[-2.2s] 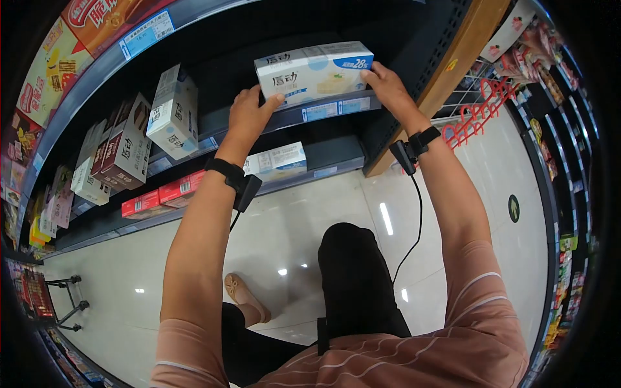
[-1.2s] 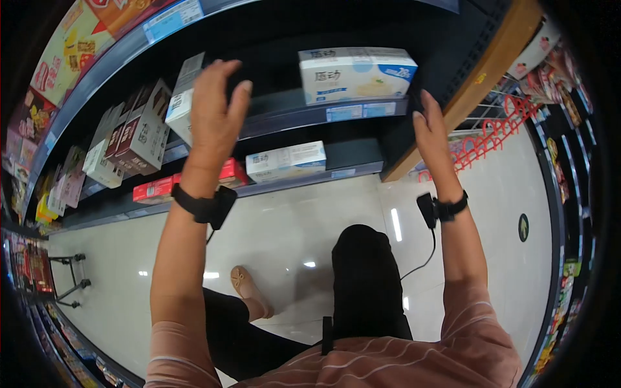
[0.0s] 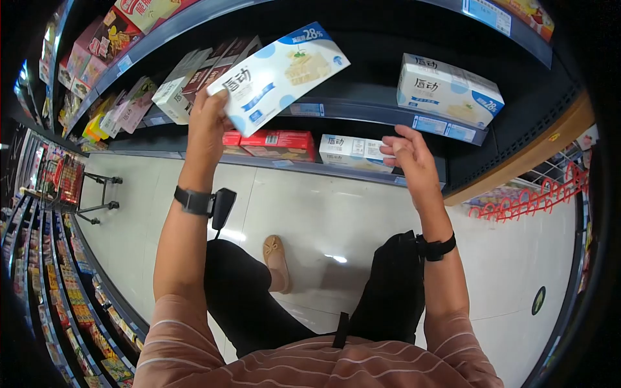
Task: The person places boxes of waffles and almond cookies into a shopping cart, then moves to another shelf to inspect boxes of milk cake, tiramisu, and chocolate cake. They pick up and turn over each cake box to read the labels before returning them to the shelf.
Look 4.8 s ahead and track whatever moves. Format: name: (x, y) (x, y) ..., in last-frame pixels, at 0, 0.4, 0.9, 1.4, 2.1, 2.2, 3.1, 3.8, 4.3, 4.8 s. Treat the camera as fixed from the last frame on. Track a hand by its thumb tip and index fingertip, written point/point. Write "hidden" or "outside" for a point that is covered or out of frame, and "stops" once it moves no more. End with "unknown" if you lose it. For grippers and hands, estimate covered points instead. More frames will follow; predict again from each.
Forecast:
white and blue milk cake box: (278, 79) (308, 141) (299, 136) (299, 142) (311, 153) (311, 159) (321, 163) (336, 162) (351, 154) (339, 72)
left hand: (221, 91)/(229, 80) (239, 138)/(253, 129) (229, 124)/(251, 122) (229, 127)/(250, 122) (221, 125)/(257, 119) (226, 125)/(260, 120) (261, 145)/(265, 123) (273, 155)/(277, 127) (299, 188)/(284, 110) (289, 103)/(276, 77)
right hand: (399, 143)/(395, 128) (398, 133)/(374, 132) (371, 144)/(359, 139) (372, 152)/(358, 148) (393, 149)/(373, 136) (394, 149)/(373, 139) (387, 178)/(387, 135) (396, 164)/(398, 133) (415, 138)/(394, 143) (456, 128)/(426, 129)

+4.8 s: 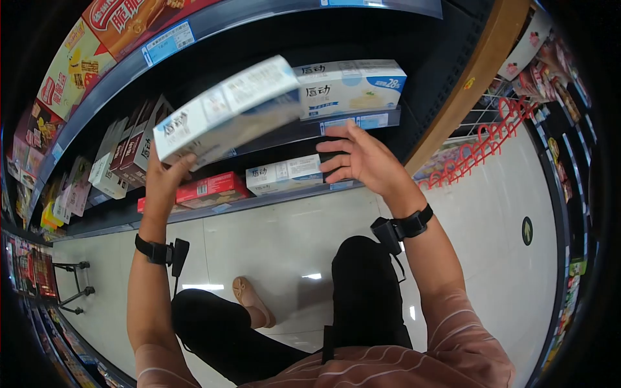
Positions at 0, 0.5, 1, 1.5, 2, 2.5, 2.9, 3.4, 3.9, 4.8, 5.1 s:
white and blue milk cake box: (229, 113) (259, 73) (320, 59) (334, 53) (350, 53) (359, 52) (332, 53) stops
white and maroon tiramisu box: (145, 145) (145, 145) (145, 145) (145, 145) (145, 145) (145, 145) (145, 145) (145, 145) (153, 142) (221, 171) (233, 172)
left hand: (192, 158)/(178, 136) (235, 92)/(225, 90) (291, 86)/(284, 76) (291, 88)/(282, 69) (325, 44)/(301, 30) (352, 58)/(332, 45) (317, 51)/(300, 38) (139, 156)/(119, 148) (151, 164)/(134, 153) (156, 170)/(163, 161) (157, 171)/(176, 169)
right hand: (353, 121)/(327, 134) (402, 151)/(384, 154) (404, 107)/(414, 91) (397, 99)/(399, 85) (395, 97)/(397, 89) (396, 99)/(397, 91) (404, 120)/(408, 106) (316, 170)/(314, 155) (293, 181)/(289, 168) (274, 162)/(267, 156) (282, 163)/(277, 158)

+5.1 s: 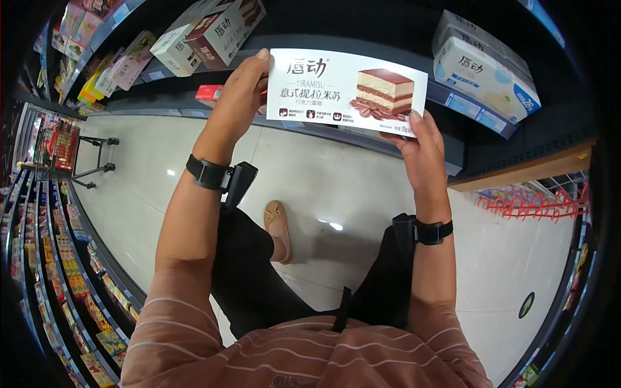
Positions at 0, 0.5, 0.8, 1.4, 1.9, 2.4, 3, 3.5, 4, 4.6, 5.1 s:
white and maroon tiramisu box: (346, 92) (362, 124) (357, 122) (355, 122) (355, 123) (347, 109) (342, 133) (344, 133) (341, 121) (344, 119) (362, 114)
left hand: (264, 49)/(283, 60) (299, 94)/(303, 105) (298, 93)/(302, 105) (298, 93)/(302, 97) (299, 90)/(305, 101) (269, 65)/(296, 73) (279, 74)/(296, 75) (290, 89)/(299, 83) (287, 84)/(294, 76) (282, 72)/(296, 74) (289, 74)/(303, 80)
right hand: (417, 112)/(403, 103) (425, 145)/(413, 133) (417, 143)/(407, 133) (411, 146)/(405, 135) (412, 150)/(406, 137) (393, 152)/(399, 128) (417, 152)/(406, 133) (414, 154)/(407, 123) (413, 137)/(408, 122) (423, 138)/(417, 116) (444, 125)/(414, 118)

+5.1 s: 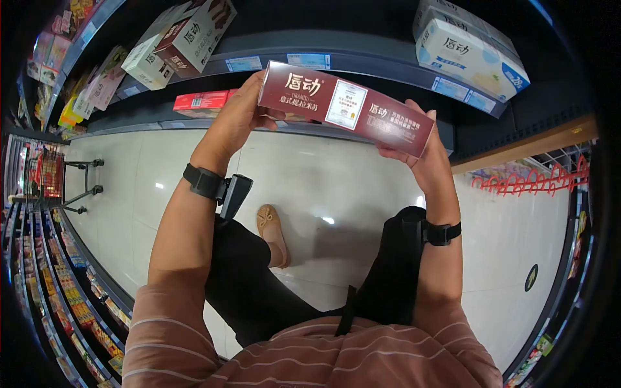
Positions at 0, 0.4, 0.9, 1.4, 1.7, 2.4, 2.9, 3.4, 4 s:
white and maroon tiramisu box: (346, 108) (342, 95) (341, 83) (340, 21) (337, 21) (344, 19) (356, 22) (357, 33) (357, 33)
left hand: (265, 74)/(281, 79) (264, 75)/(282, 94) (252, 61)/(274, 75) (277, 19)/(277, 14) (287, 20)/(279, 19) (296, 26)/(283, 20) (298, 32)/(289, 26) (175, 28)/(155, 19) (191, 41)/(168, 31)
right hand: (434, 111)/(401, 106) (429, 111)/(391, 119) (426, 97)/(393, 105) (421, 40)/(406, 36) (414, 33)/(401, 32) (406, 54)/(412, 35) (407, 74)/(422, 51) (397, 112)/(403, 90) (384, 133)/(387, 113)

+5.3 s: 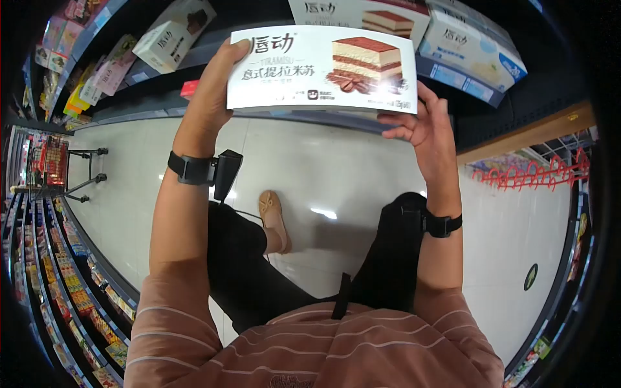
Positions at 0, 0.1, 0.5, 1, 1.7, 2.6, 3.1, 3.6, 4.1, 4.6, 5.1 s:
white and maroon tiramisu box: (322, 71) (335, 82) (347, 93) (355, 90) (365, 100) (361, 113) (359, 113) (361, 103) (361, 104) (364, 88) (350, 49)
left hand: (249, 43)/(264, 42) (267, 53)/(281, 52) (289, 60)/(297, 64) (288, 54)/(308, 63) (281, 53)/(305, 65) (290, 48)/(313, 51) (304, 62)/(312, 51) (294, 71)/(304, 48) (293, 71)/(301, 51) (314, 83)/(302, 14) (295, 62)/(280, 9)
right hand: (442, 96)/(405, 82) (427, 105)/(404, 94) (421, 121)/(405, 111) (426, 121)/(407, 115) (424, 136)/(422, 110) (424, 139)/(413, 117) (424, 135)/(413, 116) (416, 142)/(425, 110) (414, 141)/(425, 112) (436, 101)/(410, 99) (441, 73)/(410, 72)

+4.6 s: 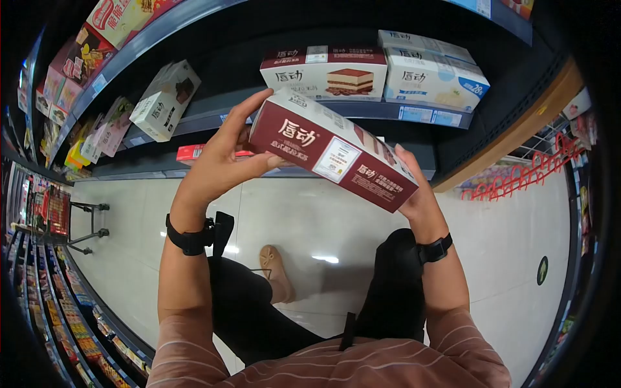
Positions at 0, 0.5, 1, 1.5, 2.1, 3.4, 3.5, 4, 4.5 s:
white and maroon tiramisu box: (324, 74) (324, 74) (324, 74) (323, 47) (321, 39) stops
white and maroon tiramisu box: (333, 149) (317, 115) (323, 90) (320, 84) (322, 75) (324, 70) stops
left hand: (282, 165)/(268, 96) (269, 139)/(252, 88) (280, 99)/(263, 68) (278, 95)/(255, 66) (284, 85)/(263, 61) (283, 81)/(251, 66) (277, 72)/(250, 62) (261, 55)/(267, 55) (258, 55)/(281, 55)
right hand: (401, 146)/(378, 149) (401, 120)/(373, 125) (386, 109)/(381, 98) (381, 110)/(381, 91) (372, 106)/(380, 87) (383, 115)/(389, 96) (394, 115)/(401, 98) (470, 113)/(486, 102) (463, 111)/(478, 99)

